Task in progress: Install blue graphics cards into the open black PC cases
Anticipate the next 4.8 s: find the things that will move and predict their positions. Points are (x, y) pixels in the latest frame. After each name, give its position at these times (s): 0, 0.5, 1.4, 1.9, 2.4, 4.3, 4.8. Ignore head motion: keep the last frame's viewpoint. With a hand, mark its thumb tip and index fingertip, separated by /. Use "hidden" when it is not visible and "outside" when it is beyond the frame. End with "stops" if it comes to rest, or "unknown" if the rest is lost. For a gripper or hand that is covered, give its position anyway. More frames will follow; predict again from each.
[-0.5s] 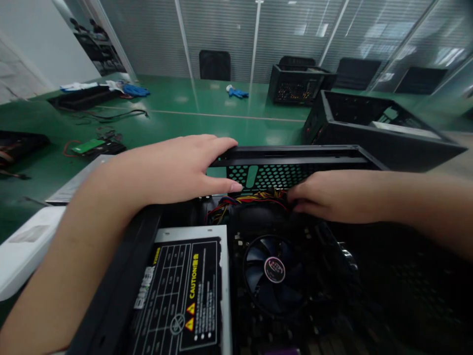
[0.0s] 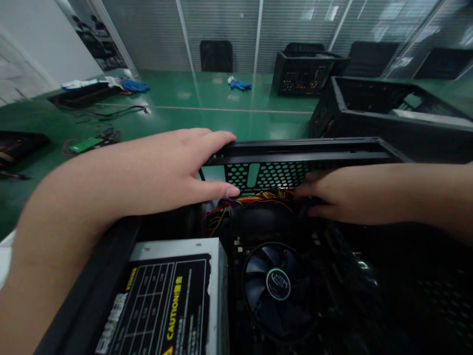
bundle of red, yellow and black power cables: hidden hidden (260, 200) (256, 197) (253, 193) hidden hidden

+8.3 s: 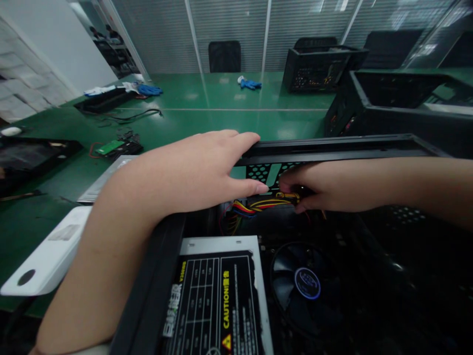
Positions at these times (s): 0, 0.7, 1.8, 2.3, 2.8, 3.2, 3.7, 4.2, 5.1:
bundle of red, yellow and black power cables: (272, 202) (269, 199) (280, 208) (281, 211) (283, 214) (273, 200) (266, 195) (279, 193) (279, 193)
left hand: (265, 187)/(256, 147) (268, 187)/(258, 146) (269, 188)/(259, 145) (271, 188)/(260, 145) (268, 187)/(259, 144) (268, 187)/(259, 144) (265, 185)/(257, 142) (265, 183)/(254, 141) (266, 183)/(253, 138)
right hand: (299, 208)/(293, 201) (282, 202)/(289, 207) (310, 214)/(296, 215) (310, 206)/(291, 225) (327, 222)/(303, 228) (300, 198)/(288, 204) (302, 201)/(286, 197) (382, 249)/(350, 232) (438, 314)/(379, 281)

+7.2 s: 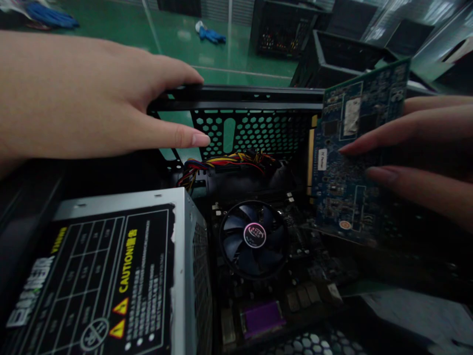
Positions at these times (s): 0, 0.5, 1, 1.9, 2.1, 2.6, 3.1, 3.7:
blue graphics card: hidden (327, 212) (328, 218) (330, 216) (329, 219) (326, 224) (325, 228) (327, 230)

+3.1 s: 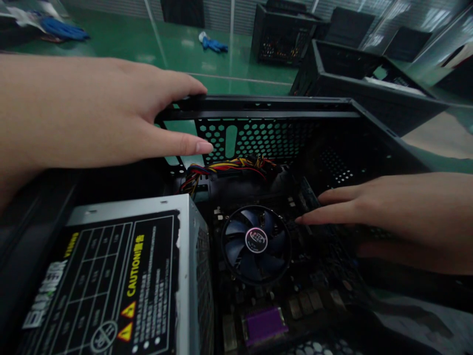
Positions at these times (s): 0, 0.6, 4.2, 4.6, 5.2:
open black PC case with power supply and CPU fan: (242, 232) (242, 232) (146, 65) (143, 58) (143, 58)
open black PC case with silver drive: (362, 86) (362, 86) (362, 86) (362, 86) (374, 99)
left hand: (207, 149)/(190, 97) (207, 149)/(189, 99) (118, 32)/(112, 47) (296, 71)/(279, 55) (373, 91)/(335, 94)
right hand: (352, 240)/(297, 230) (347, 235)/(317, 236) unknown

